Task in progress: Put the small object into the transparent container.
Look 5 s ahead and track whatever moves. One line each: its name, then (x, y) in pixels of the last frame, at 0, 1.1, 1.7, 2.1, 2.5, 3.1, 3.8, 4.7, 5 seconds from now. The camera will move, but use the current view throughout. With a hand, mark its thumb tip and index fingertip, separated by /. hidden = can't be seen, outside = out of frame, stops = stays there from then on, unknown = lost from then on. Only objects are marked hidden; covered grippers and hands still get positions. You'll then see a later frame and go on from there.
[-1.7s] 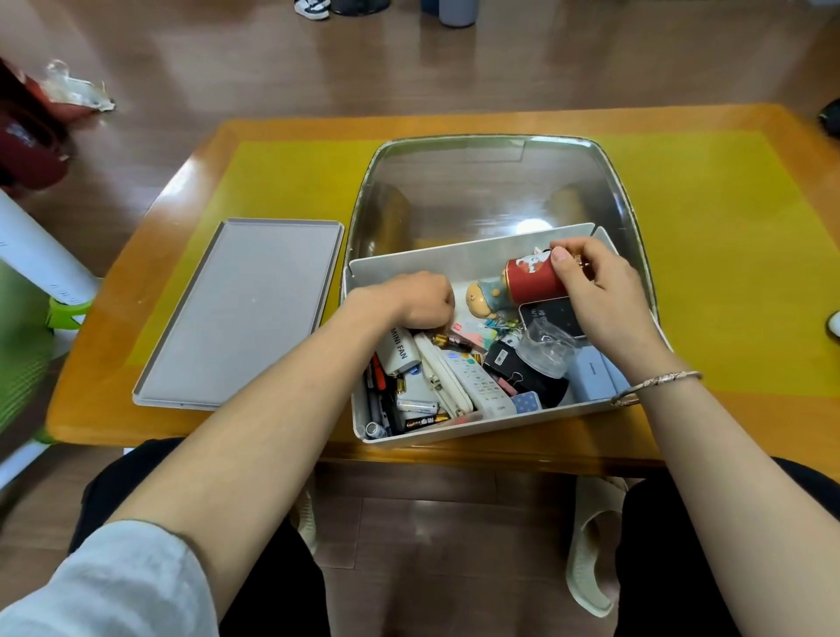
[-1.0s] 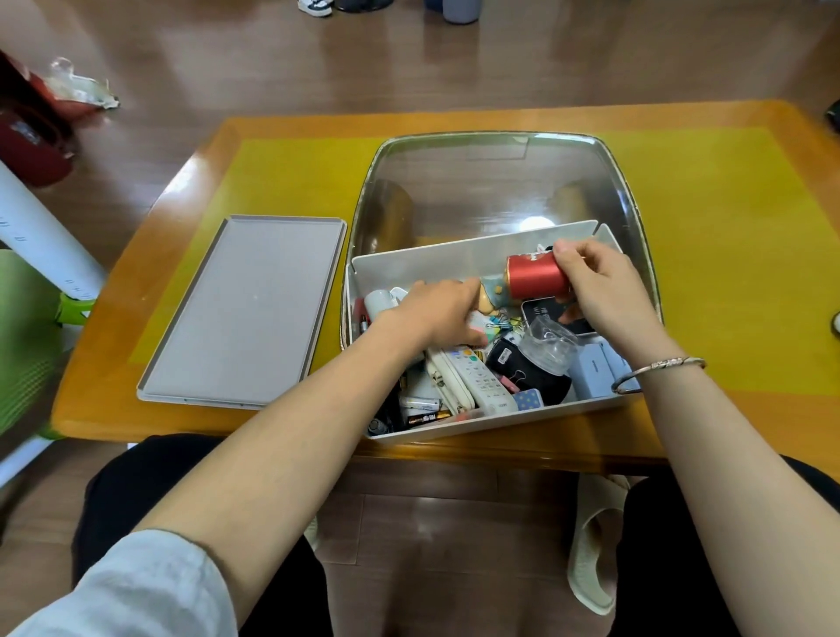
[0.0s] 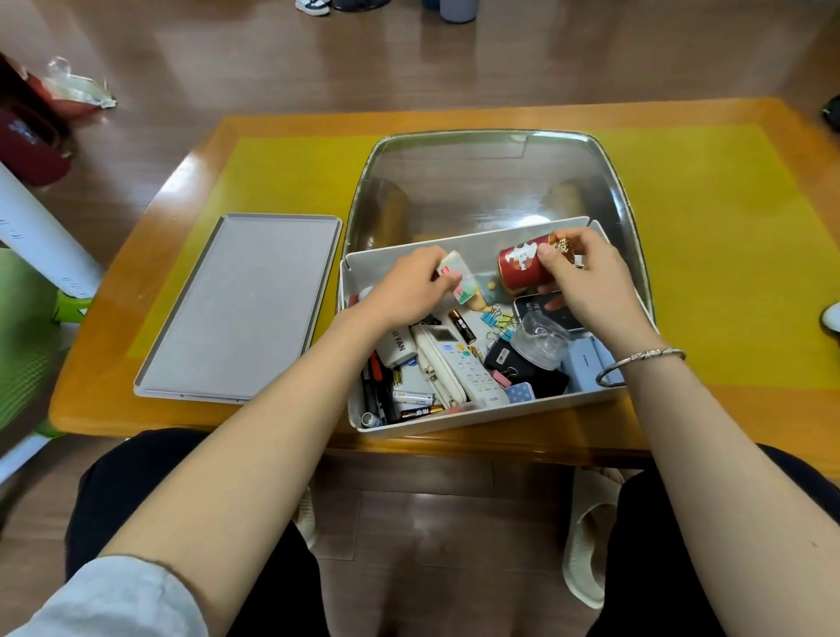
red canister with gold lid: (528, 264) (507, 284) (502, 278) (496, 271) (461, 264) (437, 294) (424, 293) stops
pastel pink and green eraser: (458, 277) (423, 282) (440, 299) (423, 279) (419, 290) (411, 305) (400, 283) (458, 266) (424, 266)
white mini fan: (396, 345) (396, 345) (396, 345) (396, 345) (396, 345) (396, 345) (396, 345) (387, 384) (402, 387)
left hand: (459, 272)/(451, 275) (424, 271)/(418, 267) (444, 279)/(433, 285) (425, 259)/(414, 270) (420, 266)/(408, 272) (418, 287)/(408, 293) (408, 268)/(400, 275) (451, 340)/(409, 344) (432, 314)/(407, 329)
right hand: (543, 246)/(550, 235) (513, 262)/(516, 254) (517, 260)/(518, 247) (511, 258)/(517, 242) (476, 267)/(474, 232) (451, 287)/(421, 263) (408, 296)/(401, 270) (473, 268)/(462, 239) (445, 254)/(442, 238)

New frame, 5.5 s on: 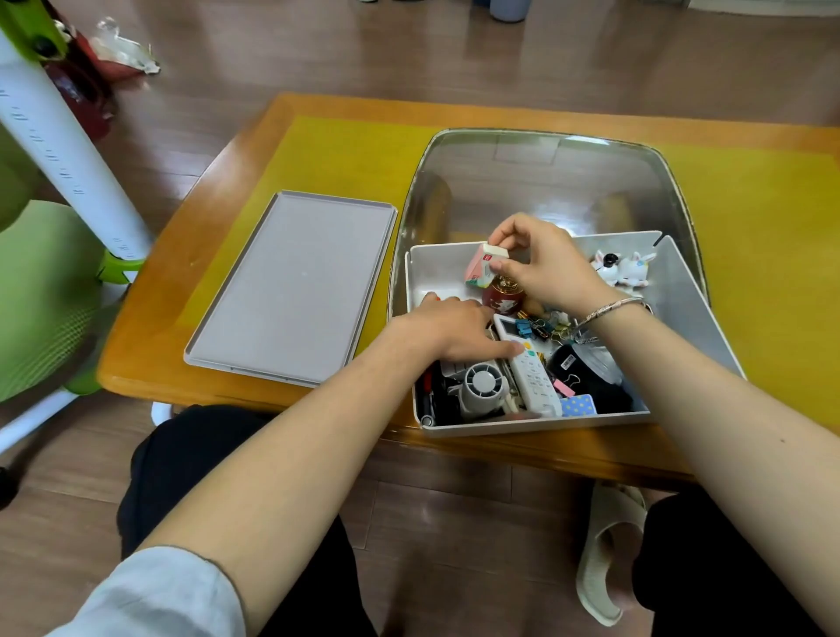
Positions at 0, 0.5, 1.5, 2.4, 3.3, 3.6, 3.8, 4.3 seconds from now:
pastel pink and green eraser: (484, 265) (475, 285) (480, 300) stops
white mini fan: (478, 385) (481, 397) (480, 395) (476, 385) (473, 396) (474, 378) (467, 334) (460, 359)
small transparent round container: (600, 360) (600, 360) (600, 360) (600, 360) (600, 360) (603, 351) (606, 342) (583, 338)
left hand: (521, 344)/(487, 317) (511, 372)/(467, 332) (524, 360)/(485, 326) (515, 346)/(480, 302) (536, 410)/(534, 371) (481, 357)/(494, 344) (472, 274)/(470, 284) (489, 295)/(480, 292)
right hand: (492, 263)/(490, 247) (476, 283)/(475, 270) (507, 298)/(500, 254) (508, 293)/(493, 260) (583, 307)/(577, 292) (597, 320)/(593, 307) (581, 355)/(585, 317) (566, 348)/(558, 313)

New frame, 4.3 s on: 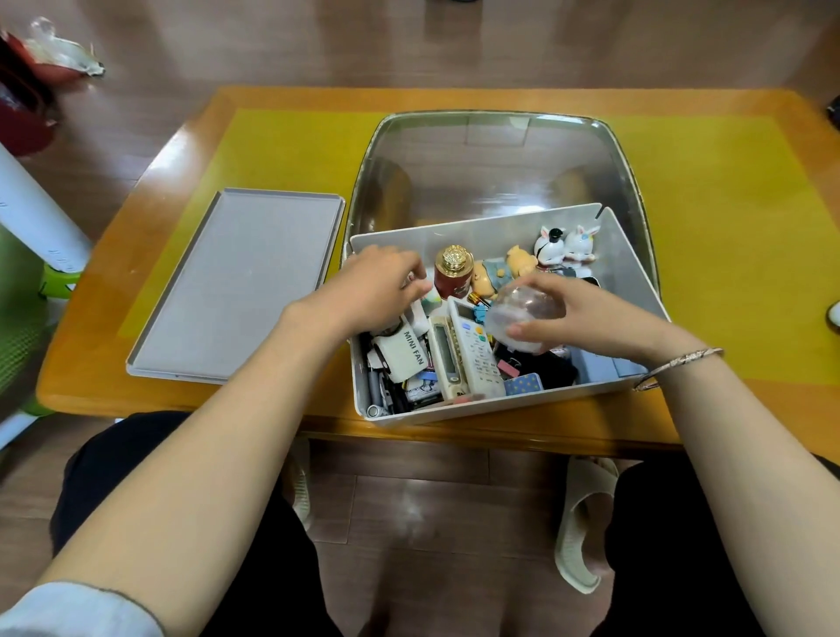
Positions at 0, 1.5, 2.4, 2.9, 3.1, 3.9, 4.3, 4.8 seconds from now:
small transparent round container: (522, 317) (499, 289) (481, 297) (479, 288) (456, 266) (432, 254) (431, 250) (434, 262)
transparent round lid: (514, 313) (505, 281) (500, 294) (534, 281) (574, 277) (582, 300) stops
left hand: (430, 281)/(423, 278) (500, 316)/(493, 237) (504, 327)/(486, 252) (495, 326)/(492, 245) (471, 302)/(452, 237) (451, 282)/(429, 219) (454, 277)/(425, 217) (454, 289)/(427, 224)
right hand: (504, 327)/(498, 293) (498, 269)/(507, 300) (493, 312)/(484, 277) (523, 303)/(524, 263) (554, 298)/(579, 272) (512, 323)/(507, 318) (523, 271)/(532, 280) (482, 330)/(481, 308)

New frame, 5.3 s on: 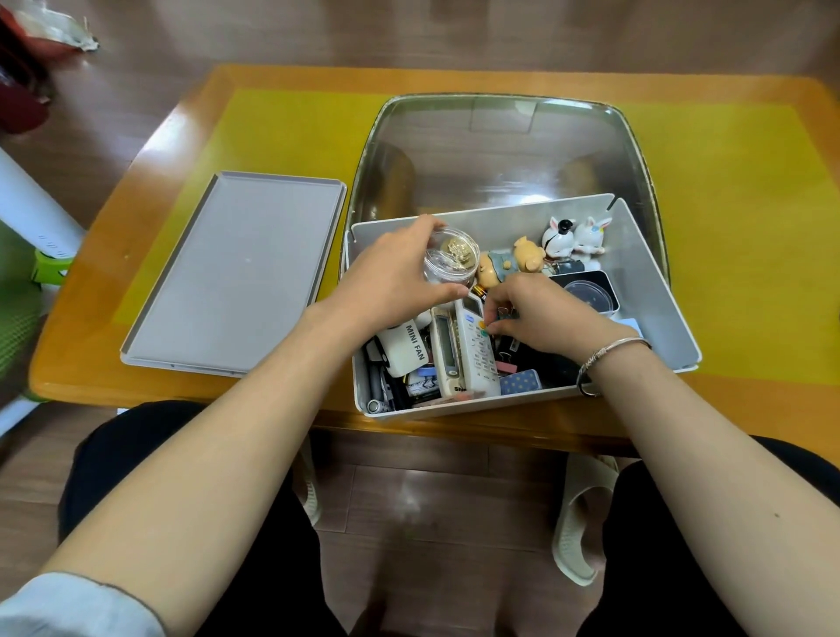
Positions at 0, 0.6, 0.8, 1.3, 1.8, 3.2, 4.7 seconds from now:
small transparent round container: (450, 257) (444, 254) (444, 251) (457, 264) (474, 267) (473, 266) (438, 245)
blue binder clips: hidden hidden (502, 308) (506, 266) (487, 263) (482, 272) (442, 254)
left hand: (471, 291)/(447, 219) (462, 290)/(439, 220) (473, 278)/(437, 214) (463, 299)/(464, 229) (490, 301)/(475, 231) (486, 299)/(475, 229) (472, 279)/(428, 230)
right hand: (486, 328)/(488, 324) (484, 322)/(487, 319) (492, 309)/(496, 305) (508, 264)/(506, 256) (493, 255)/(488, 236) (491, 256)/(499, 245) (494, 309)/(505, 295)

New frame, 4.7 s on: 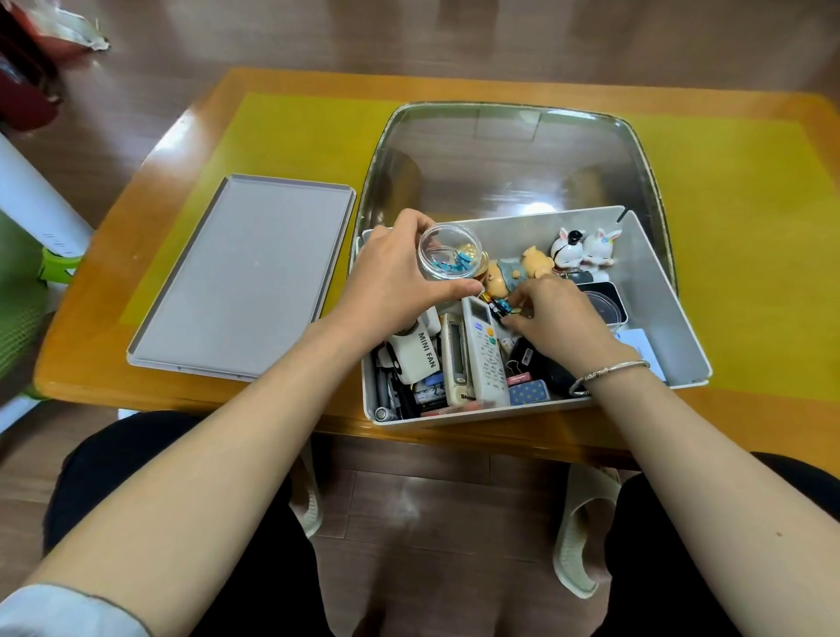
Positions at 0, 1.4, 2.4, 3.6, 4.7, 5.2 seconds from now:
small transparent round container: (450, 253) (449, 253) (470, 270) (476, 281) (412, 233) (401, 225)
white remote with colored buttons: (486, 352) (486, 352) (486, 352) (486, 352) (473, 328) (548, 330)
blue binder clips: (454, 263) (445, 262) (465, 280) (477, 294) (415, 242) (406, 235)
blue and yellow binder clips: hidden hidden (501, 274) (473, 273) (402, 243) (392, 237)
left hand: (484, 288)/(441, 238) (462, 287)/(451, 215) (478, 308)/(473, 235) (494, 316)/(487, 255) (439, 258)/(396, 210) (428, 247)/(392, 188)
right hand: (502, 318)/(513, 304) (494, 334)/(492, 317) (503, 267)/(498, 257) (498, 279)/(482, 242) (438, 375)/(480, 290) (509, 325)/(538, 329)

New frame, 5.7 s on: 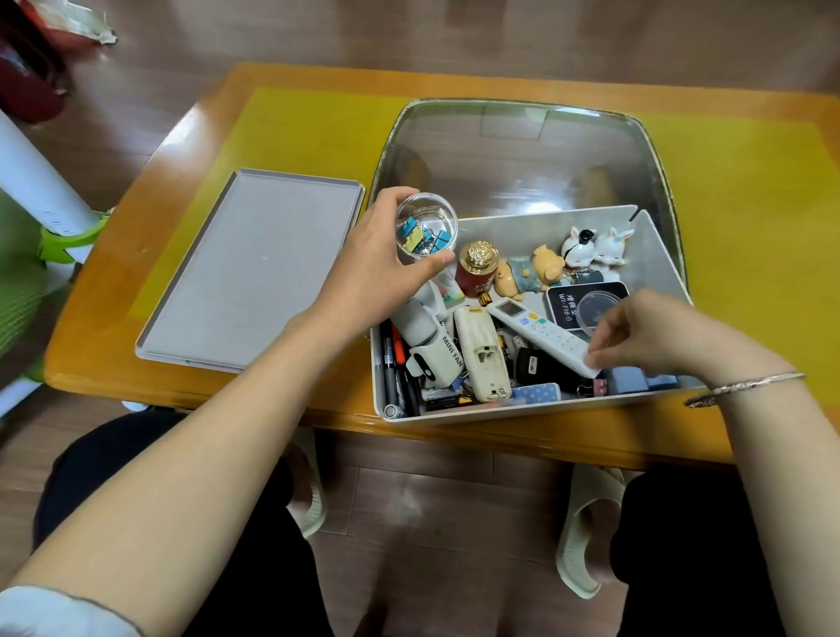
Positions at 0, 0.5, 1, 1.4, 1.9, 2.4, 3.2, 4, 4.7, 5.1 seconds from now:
white mini fan: (433, 348) (433, 348) (433, 348) (433, 348) (433, 348) (441, 335) (486, 300) stops
small transparent round container: (424, 227) (446, 232) (486, 274) (501, 290) (425, 219) (422, 210) (424, 208) (416, 223) (419, 231) (432, 231)
blue binder clips: (427, 239) (448, 244) (486, 288) (503, 303) (429, 229) (427, 221) (429, 220) (422, 233) (423, 243) (437, 241)
blue and yellow binder clips: (413, 239) (437, 245) (474, 280) (491, 296) (415, 230) (412, 224) (415, 222) (406, 234) (407, 240) (417, 236)
pink binder clip: (600, 386) (573, 332) (541, 270) (512, 282) (434, 210) (430, 203) (433, 202) (426, 218) (428, 227) (438, 223)
pink binder clip: hidden hidden hidden hidden hidden hidden (443, 372) (443, 372) (446, 368) (486, 279)
small blue and white packet: hidden hidden hidden hidden hidden hidden hidden (465, 358) (498, 332) (519, 315)
left hand: (451, 253)/(420, 192) (476, 256)/(442, 206) (503, 311)/(489, 247) (524, 323)/(507, 267) (449, 246)/(413, 199) (451, 236)/(407, 190) (453, 232)/(409, 185) (445, 250)/(408, 197) (443, 260)/(414, 204) (452, 269)/(425, 204)
right hand: (584, 365)/(594, 362) (593, 373)/(603, 367) (555, 275)/(552, 263) (517, 275)/(526, 272) (463, 339)/(470, 309) (430, 374)/(439, 326) (448, 393)/(440, 371) (474, 342)/(455, 349) (436, 351)/(451, 348) (485, 283)/(505, 291)

